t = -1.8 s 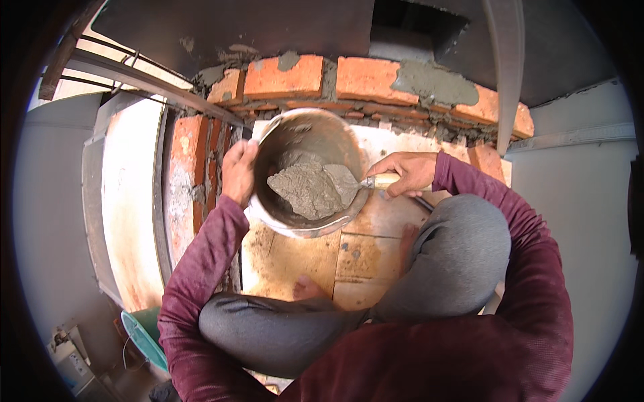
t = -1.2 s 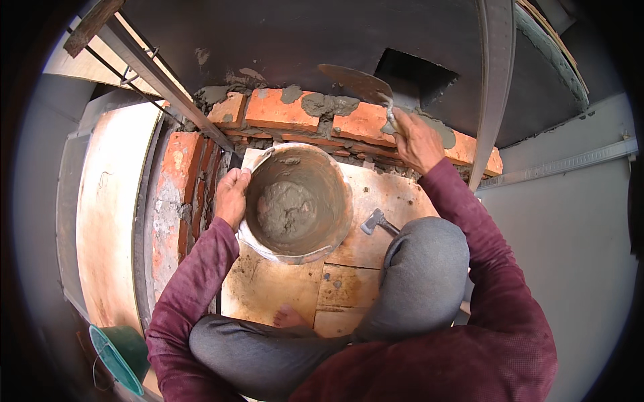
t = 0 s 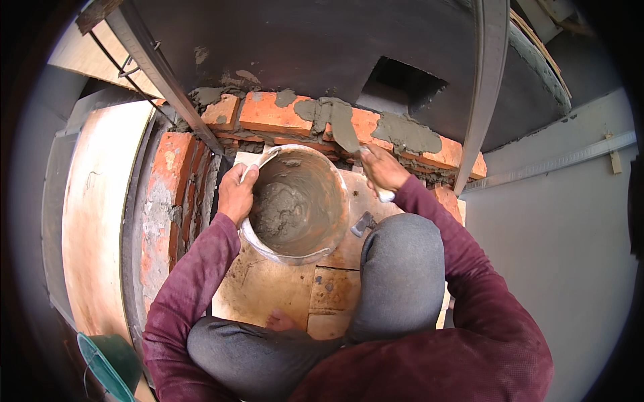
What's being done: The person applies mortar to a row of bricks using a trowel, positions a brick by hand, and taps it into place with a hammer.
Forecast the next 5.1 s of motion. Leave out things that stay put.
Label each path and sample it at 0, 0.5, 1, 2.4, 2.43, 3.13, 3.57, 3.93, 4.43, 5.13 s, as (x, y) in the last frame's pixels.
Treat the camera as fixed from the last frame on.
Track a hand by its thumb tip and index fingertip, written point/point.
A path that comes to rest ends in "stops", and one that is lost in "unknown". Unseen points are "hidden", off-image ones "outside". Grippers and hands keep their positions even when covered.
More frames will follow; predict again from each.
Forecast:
metal trowel with wooden handle: (352, 144) (393, 147) (384, 146) (409, 140) (409, 145) (410, 147) (406, 145) (384, 154) (408, 151) (390, 157)
left hand: (252, 169)/(250, 182) (249, 171)/(252, 178) (246, 170)/(246, 183) (253, 168)/(254, 179) (252, 168)/(253, 179) (253, 168)/(254, 179) (252, 167)/(251, 177) (255, 166)/(254, 178) (250, 166)/(249, 178) (266, 161)/(264, 173)
right hand: (363, 154)/(362, 159) (398, 157)/(403, 156) (399, 154)/(395, 154) (421, 167)/(419, 154) (420, 169)/(420, 158) (419, 154)/(413, 161) (416, 153)/(411, 161) (404, 156)/(399, 160) (426, 162)/(414, 169) (395, 168)/(394, 175)

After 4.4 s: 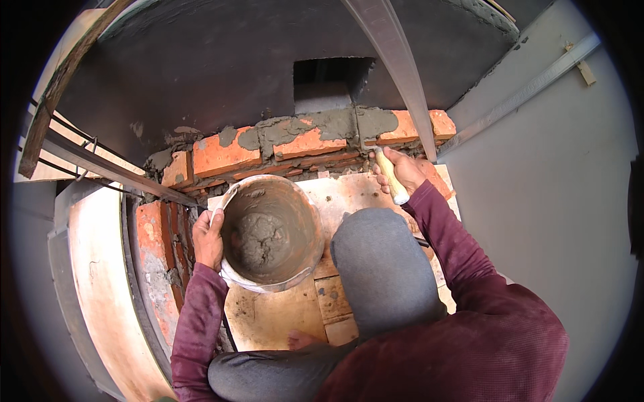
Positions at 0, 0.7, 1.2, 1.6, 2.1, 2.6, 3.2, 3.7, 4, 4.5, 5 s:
white mortar-stained plastic bucket: (269, 233) (277, 230) (274, 232) (266, 236) (254, 238) (252, 241) (258, 242) (277, 241) (257, 240) (241, 247) (240, 250)
metal trowel with wooden handle: (364, 141) (350, 153) (277, 156) (296, 152) (292, 165) (256, 236) (271, 237) (295, 244) (283, 254) (220, 160) (189, 153)
left hand: (219, 211)/(222, 222) (230, 203)/(233, 213) (226, 210)/(229, 219) (222, 213)/(220, 228) (209, 212)/(208, 224) (215, 208)/(212, 218) (223, 210)/(215, 217) (254, 205)/(248, 214) (221, 211)/(217, 227) (192, 245)/(200, 255) (192, 245)/(199, 254)
right hand: (386, 146)/(376, 157) (357, 162)/(360, 168) (290, 165)/(295, 168) (312, 152)/(315, 166) (327, 176)/(323, 165) (295, 230)/(280, 223) (312, 230)/(302, 223) (324, 246)/(312, 242) (321, 253)/(306, 255) (252, 168)/(250, 168) (206, 159)/(219, 158)

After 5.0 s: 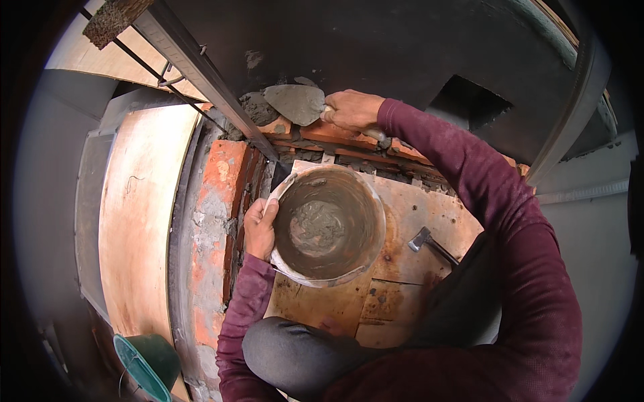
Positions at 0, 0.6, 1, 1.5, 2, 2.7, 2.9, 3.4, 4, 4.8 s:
white mortar-stained plastic bucket: (326, 225) (337, 224) (332, 225) (319, 232) (333, 223) (347, 221) (348, 222) (346, 226) (354, 237) (323, 224)
metal trowel with wooden handle: (310, 106) (347, 115) (303, 129) (316, 126) (333, 192) (361, 227) (343, 216) (351, 199) (358, 249) (409, 103)
left hand: (275, 201)/(278, 212) (289, 202)/(294, 212) (282, 209)/(287, 217) (273, 209)/(278, 218) (307, 179)/(301, 186) (323, 177)/(311, 185) (323, 178)/(312, 185) (325, 183)/(315, 187) (341, 200)/(328, 205) (263, 203)/(267, 214)
right hand: (330, 121)/(340, 125) (367, 118)/(374, 134) (333, 127)/(320, 142) (345, 124)/(331, 133) (365, 210)/(357, 190) (391, 243)/(390, 230) (378, 241)/(372, 220) (383, 226)/(378, 207) (393, 266)/(377, 262) (439, 146)/(429, 132)

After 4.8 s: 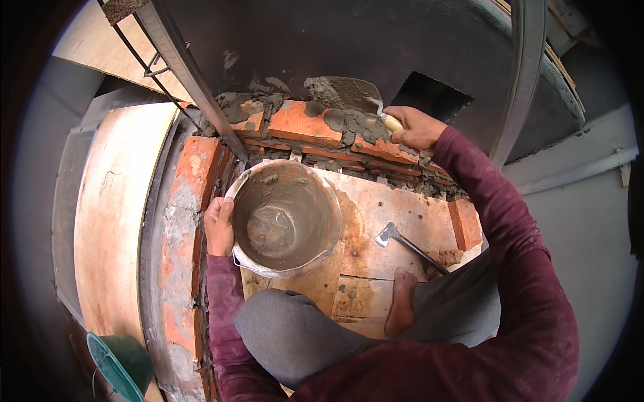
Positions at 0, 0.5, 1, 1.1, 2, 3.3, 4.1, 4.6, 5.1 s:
white mortar-stained plastic bucket: (285, 219) (289, 222) (290, 222) (288, 224) (270, 247) (270, 242) (288, 230) (332, 207) (338, 208)
metal trowel with wooden handle: (365, 100) (364, 105) (339, 102) (324, 98) (279, 131) (265, 129) (384, 138) (364, 175) (341, 192)
left hand: (227, 199)/(231, 209) (236, 203)/(241, 212) (240, 202)/(244, 213) (239, 204)/(244, 213) (217, 246)/(225, 251) (222, 232)/(229, 237) (242, 209)/(239, 215) (318, 158)/(302, 167) (329, 161)/(316, 166)
right hand: (395, 139)/(385, 126) (389, 133)/(390, 121) (369, 109)/(370, 106) (352, 108)/(353, 102) (293, 131)/(284, 145) (268, 134)/(276, 144) (394, 156)/(404, 148) (390, 201)/(387, 184) (367, 214)/(361, 199)

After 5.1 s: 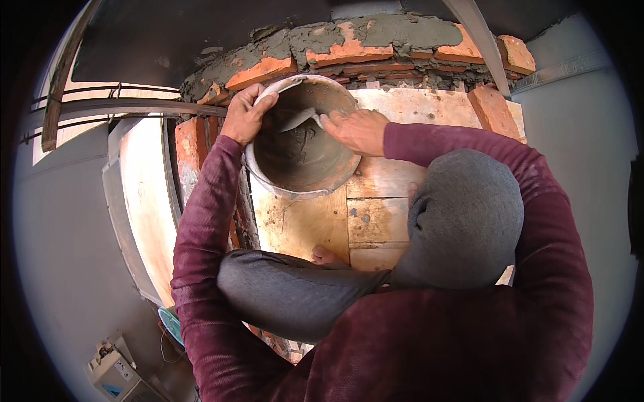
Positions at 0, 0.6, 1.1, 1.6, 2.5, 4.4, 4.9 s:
white mortar-stained plastic bucket: (303, 136) (313, 131) (341, 142) (352, 143) (317, 137) (261, 163) (260, 168)
metal trowel with wooden handle: (306, 117) (339, 134) (344, 150) (358, 165) (457, 72) (416, 64) (346, 67)
left hand: (273, 94)/(263, 105) (282, 91)/(272, 101) (326, 99)/(311, 107) (325, 103)/(312, 116) (261, 115)/(262, 123) (209, 154)/(212, 155) (209, 156)/(210, 165)
right hand: (343, 131)/(334, 116) (381, 145)/(365, 126) (376, 168)/(367, 161) (389, 184)/(370, 176) (445, 110)/(456, 100) (427, 76)/(419, 84) (367, 82)/(368, 88)

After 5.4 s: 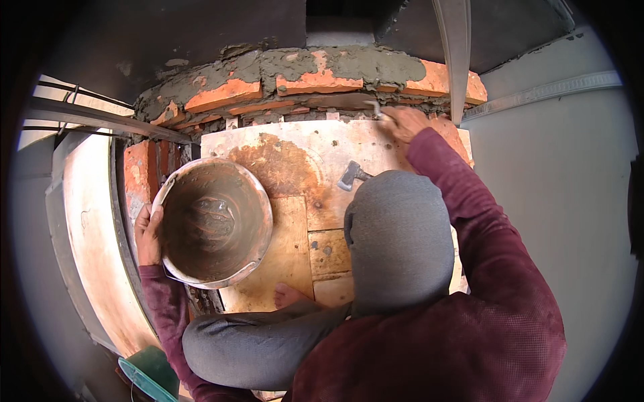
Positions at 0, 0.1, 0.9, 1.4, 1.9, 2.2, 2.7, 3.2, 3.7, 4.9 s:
white mortar-stained plastic bucket: (211, 223) (211, 222) (211, 226) (212, 220) (218, 210) (193, 245) (178, 356) outside outside outside
metal trowel with wooden handle: (357, 102) (398, 109) (415, 110) (428, 115) (423, 138) (460, 202) (533, 268) (492, 104) (137, 331) hidden
left hand: (158, 206)/(160, 216) (156, 207)/(159, 217) (163, 206)/(161, 216) (168, 200)/(163, 206) (178, 212)/(175, 206) (166, 288)/(160, 278) outside outside outside outside
right hand: (385, 122)/(386, 114) (421, 133)/(420, 121) (443, 135)/(441, 127) (449, 148)/(446, 136) (446, 176)/(442, 163) (474, 246)/(476, 230) (545, 300)/(541, 287) (577, 124)/(557, 106) (131, 317)/(146, 257) unknown

